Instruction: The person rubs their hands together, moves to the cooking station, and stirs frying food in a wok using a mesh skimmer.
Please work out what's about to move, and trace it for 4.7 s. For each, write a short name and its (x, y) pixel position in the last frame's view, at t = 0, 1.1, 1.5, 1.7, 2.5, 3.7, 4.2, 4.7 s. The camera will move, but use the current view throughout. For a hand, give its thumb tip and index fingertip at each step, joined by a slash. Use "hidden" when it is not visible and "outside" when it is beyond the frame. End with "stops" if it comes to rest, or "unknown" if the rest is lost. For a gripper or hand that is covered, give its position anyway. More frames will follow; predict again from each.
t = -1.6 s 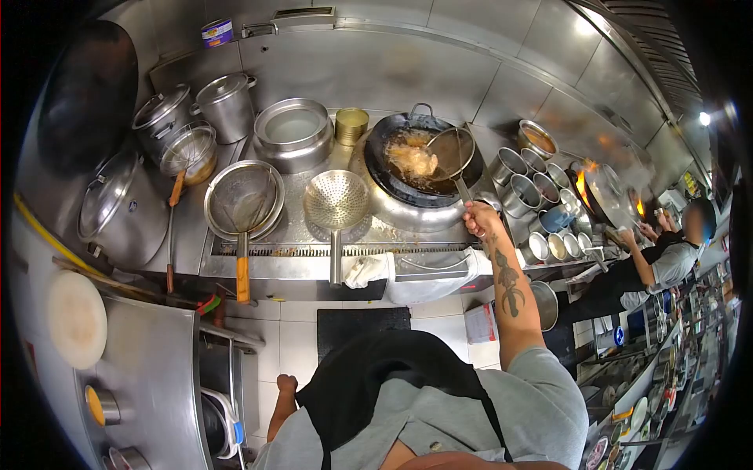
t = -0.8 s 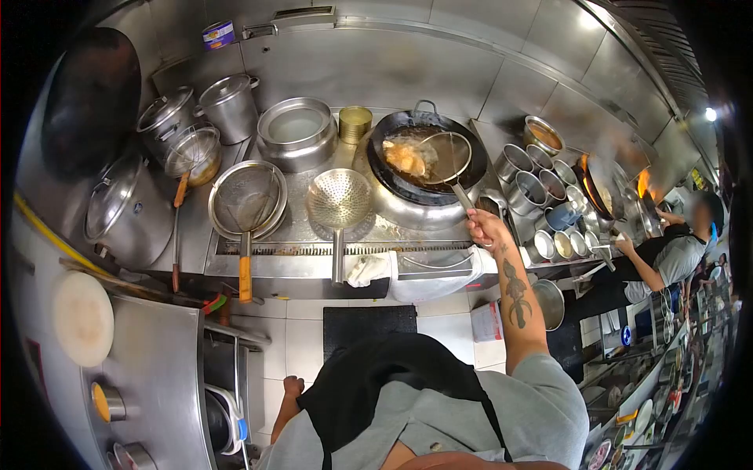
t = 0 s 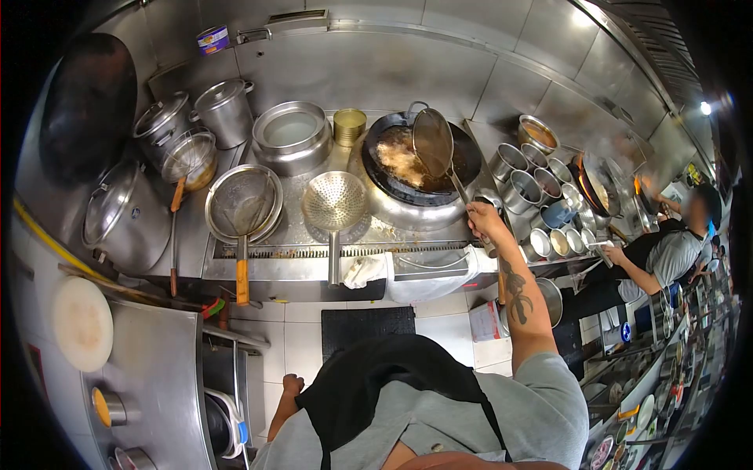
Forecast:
long-handled wire mesh skimmer: (434, 146) (422, 151) (419, 144) (418, 145) (396, 137) (411, 142) (444, 132) (454, 158)
right hand: (470, 214)/(465, 210) (487, 224)/(481, 222) (469, 215)/(464, 213) (464, 213)/(458, 210) (447, 204)/(442, 200) (437, 198)/(436, 194) (471, 202)/(466, 195) (465, 204)/(462, 203)

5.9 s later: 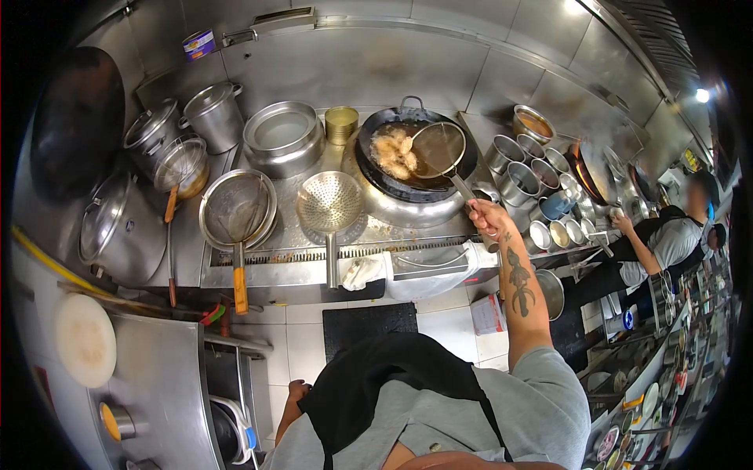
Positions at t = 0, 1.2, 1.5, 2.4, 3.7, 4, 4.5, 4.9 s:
long-handled wire mesh skimmer: (439, 152) (416, 144) (401, 143) (395, 135) (468, 128) (468, 136) (436, 145) (432, 148)
left hand: (312, 384)/(304, 380) (312, 387)/(307, 384) (312, 387)/(308, 384) (317, 384)/(312, 379) (309, 386)/(308, 388) (307, 388)/(308, 392) (309, 398)/(311, 403) (310, 392)/(311, 397)
right hand: (475, 202)/(471, 204) (485, 205)/(477, 199) (465, 197)/(458, 192) (446, 193)/(440, 188) (483, 185)/(479, 183) (481, 186)/(477, 184) (450, 181)/(449, 183) (460, 186)/(458, 186)

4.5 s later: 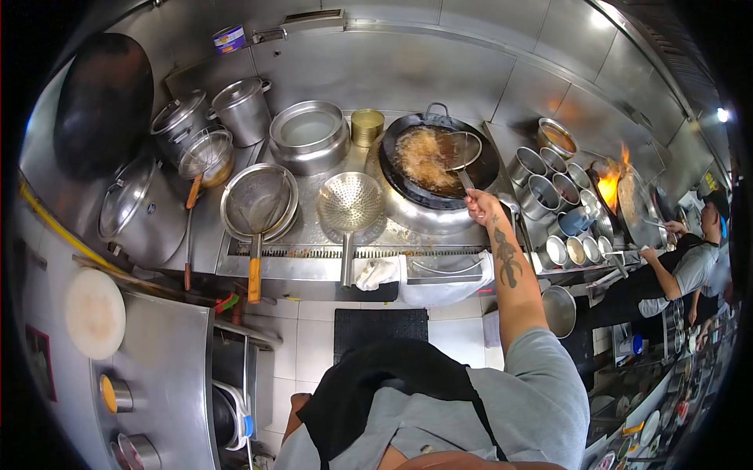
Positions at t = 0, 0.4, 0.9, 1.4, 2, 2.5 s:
long-handled wire mesh skimmer: (458, 153) (453, 155) (463, 155) (472, 155) (476, 145) (499, 144)
left hand: (311, 393)/(312, 398) (313, 386)/(313, 392) (317, 385)/(315, 386) (316, 385)/(314, 386) (315, 383)/(309, 381) (314, 384)/(308, 382)
right hand: (470, 189)/(469, 192) (479, 195)/(477, 195) (485, 200)/(483, 199) (490, 203)/(487, 199) (490, 206)/(488, 200) (512, 202)/(510, 198)

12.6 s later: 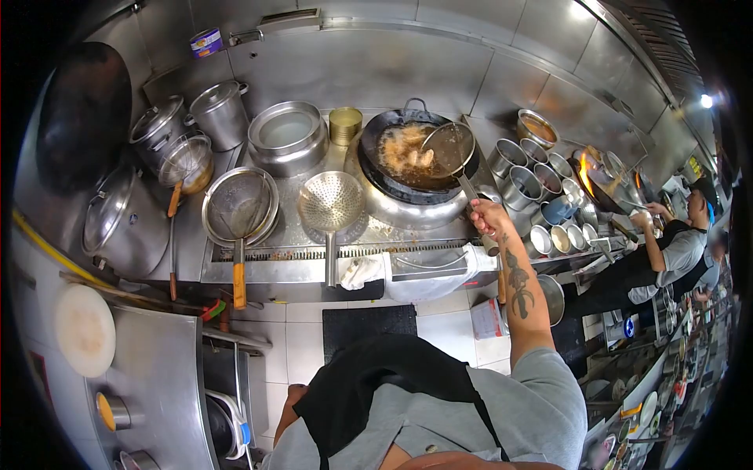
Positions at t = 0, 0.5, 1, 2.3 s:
long-handled wire mesh skimmer: (449, 152) (449, 143) (467, 136) (421, 153)
right hand: (477, 207)/(475, 204) (471, 204)/(470, 199) (485, 197)/(481, 192) (453, 188)/(452, 190)

